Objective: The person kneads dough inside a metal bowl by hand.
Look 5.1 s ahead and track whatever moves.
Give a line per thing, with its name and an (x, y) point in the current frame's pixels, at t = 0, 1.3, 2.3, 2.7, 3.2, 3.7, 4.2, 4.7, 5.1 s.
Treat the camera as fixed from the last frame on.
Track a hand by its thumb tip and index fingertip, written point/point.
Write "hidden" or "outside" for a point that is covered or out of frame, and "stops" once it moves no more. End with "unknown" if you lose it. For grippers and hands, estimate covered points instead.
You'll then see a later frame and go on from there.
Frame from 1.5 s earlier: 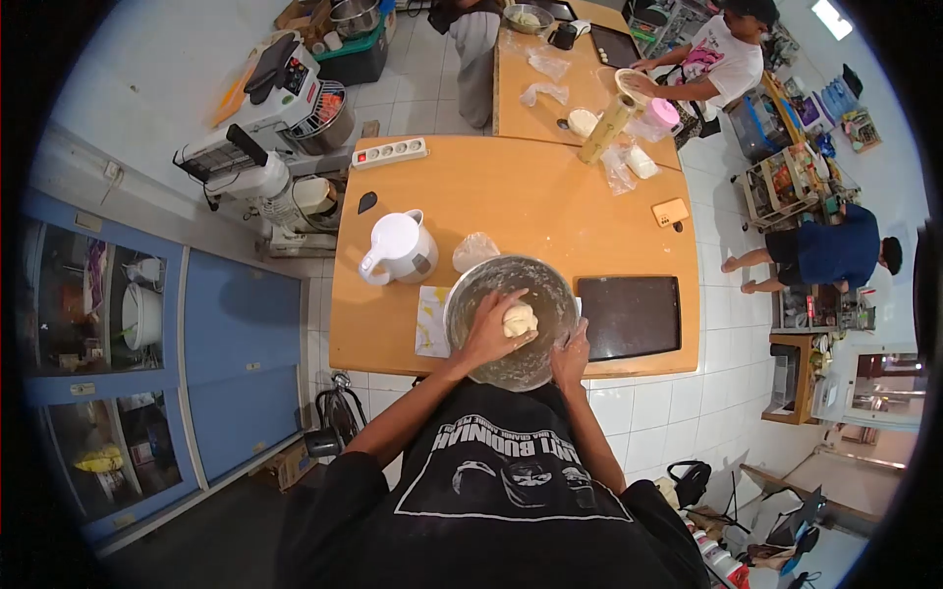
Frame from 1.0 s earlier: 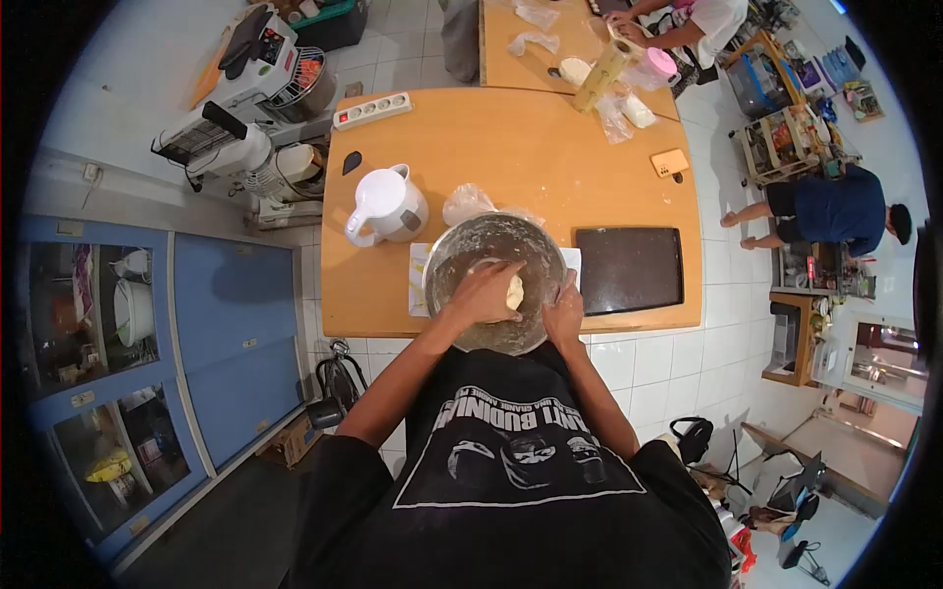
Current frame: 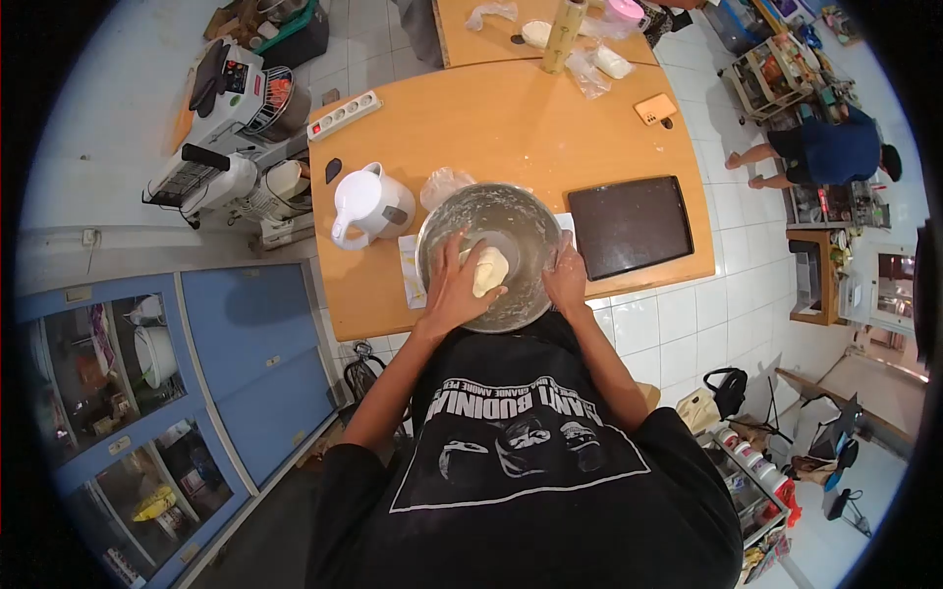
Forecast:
ball of pale dough: (488, 271) (502, 253) (502, 263) (498, 257) (504, 258) (505, 253) (502, 286) (504, 278) (500, 272)
left hand: (495, 284)/(485, 237) (507, 223)/(508, 217) (524, 252)/(513, 235) (505, 277)/(493, 252) (518, 276)/(512, 236) (529, 232)/(509, 226) (508, 301)/(495, 267) (526, 277)/(510, 250) (522, 249)/(502, 241)

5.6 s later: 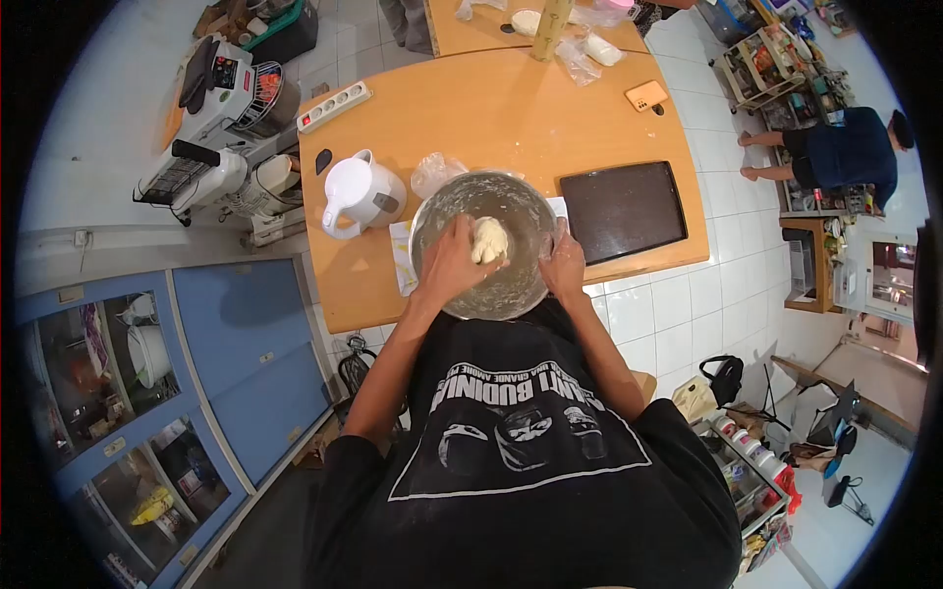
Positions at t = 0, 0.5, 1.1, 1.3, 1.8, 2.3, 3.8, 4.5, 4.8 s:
left hand: (503, 258)/(477, 231) (514, 262)/(505, 228) (496, 238)/(478, 196) (483, 268)/(466, 217) (505, 276)/(495, 222) (497, 248)/(490, 214) (490, 244)/(475, 207) (506, 280)/(496, 229) (507, 260)/(493, 224)

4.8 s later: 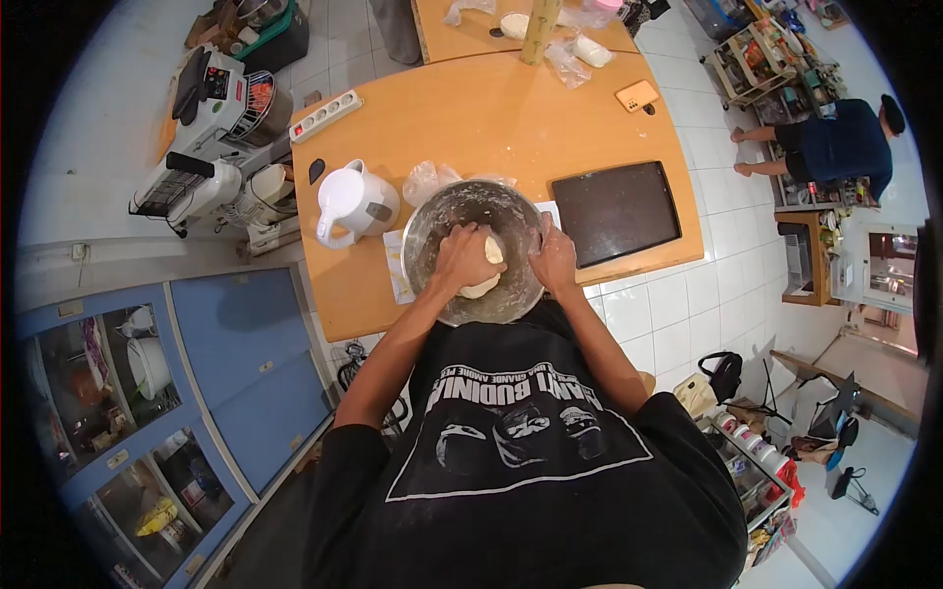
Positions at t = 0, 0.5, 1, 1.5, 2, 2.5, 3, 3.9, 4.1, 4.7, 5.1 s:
ball of pale dough: (482, 265) (485, 255) (484, 251) (489, 247) (470, 246) (470, 261) (476, 251) (479, 268) (478, 266) (490, 252) (494, 250)
left hand: (499, 266)/(485, 230) (495, 262)/(480, 229) (497, 275)/(476, 216) (503, 260)/(483, 219) (480, 257)/(453, 229) (491, 282)/(496, 245) (495, 250)/(489, 219) (494, 274)/(483, 235) (495, 274)/(483, 239) (495, 264)/(475, 236) (505, 268)/(488, 220)

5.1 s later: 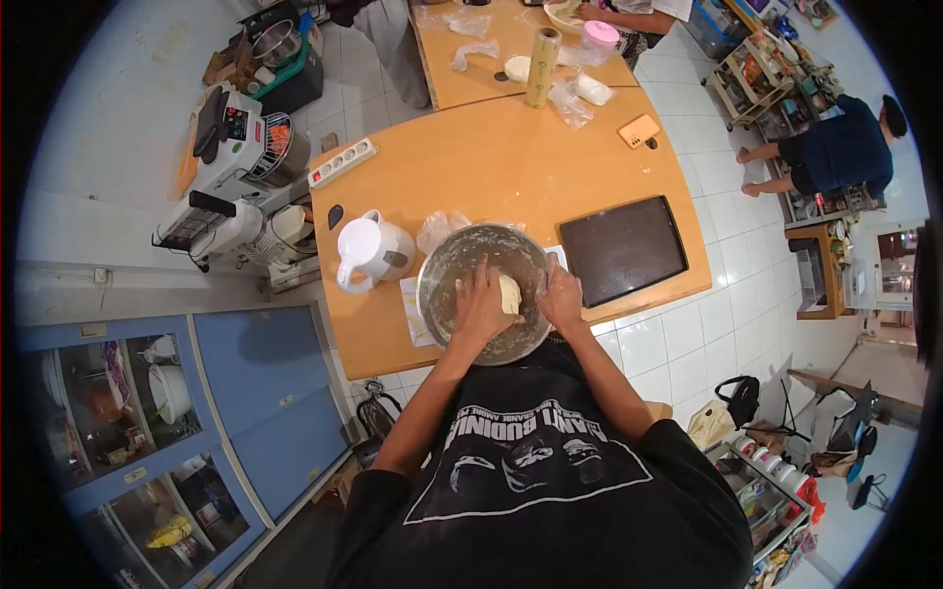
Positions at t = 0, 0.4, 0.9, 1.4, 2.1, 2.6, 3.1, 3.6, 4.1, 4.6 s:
left hand: (514, 312)/(497, 267) (520, 302)/(501, 272) (508, 292)/(483, 260) (515, 307)/(499, 270) (499, 290)/(476, 269) (504, 316)/(488, 277) (503, 293)/(482, 271) (507, 318)/(485, 281) (514, 312)/(494, 278) (497, 288)/(478, 272)
right hand: (541, 273)/(551, 257) (542, 271)/(549, 264) (536, 267)/(543, 260) (532, 263)/(538, 255) (532, 260)/(539, 254) (524, 263)/(531, 256) (516, 258)/(520, 241) stops

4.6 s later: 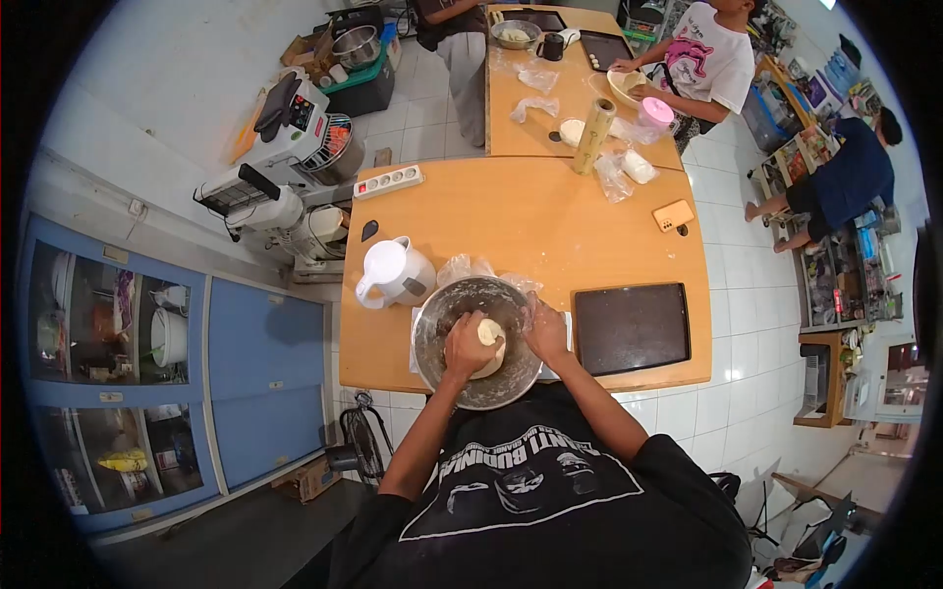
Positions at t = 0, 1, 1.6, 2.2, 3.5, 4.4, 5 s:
left hand: (499, 338)/(485, 319) (512, 350)/(492, 316) (505, 331)/(493, 316) (499, 368)/(480, 324) (507, 368)/(481, 328) (511, 339)/(488, 320) (509, 349)/(492, 323)

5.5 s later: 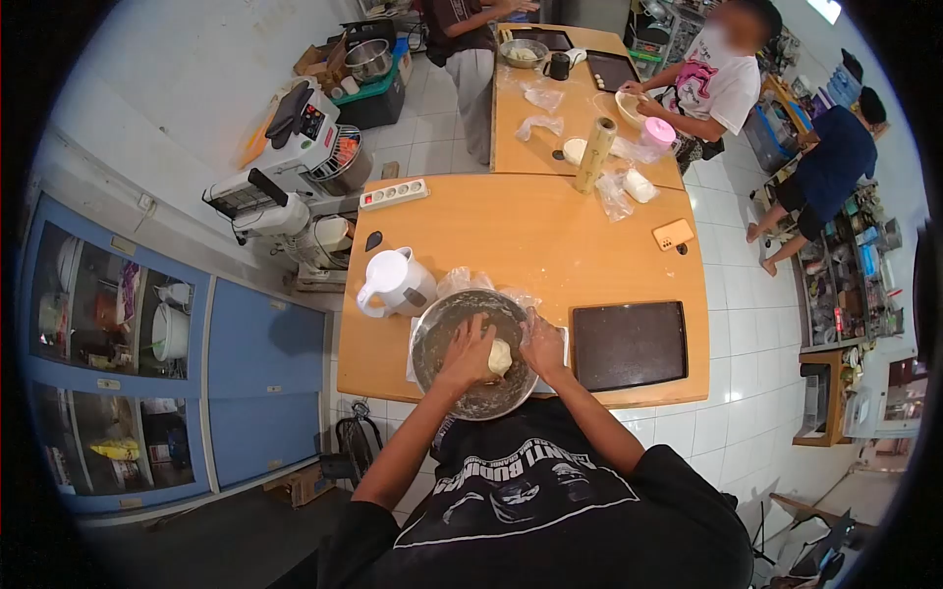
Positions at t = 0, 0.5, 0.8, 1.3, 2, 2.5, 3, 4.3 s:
ball of pale dough: (497, 358) (499, 354) (497, 351) (482, 343) (493, 358) (492, 352) (484, 347) (493, 354)
left hand: (499, 374)/(496, 326) (507, 369)/(501, 334) (510, 353)/(498, 324) (490, 344)/(467, 326) (502, 376)/(496, 341) (511, 352)/(491, 328) (496, 341)/(475, 324) (510, 344)/(498, 325)

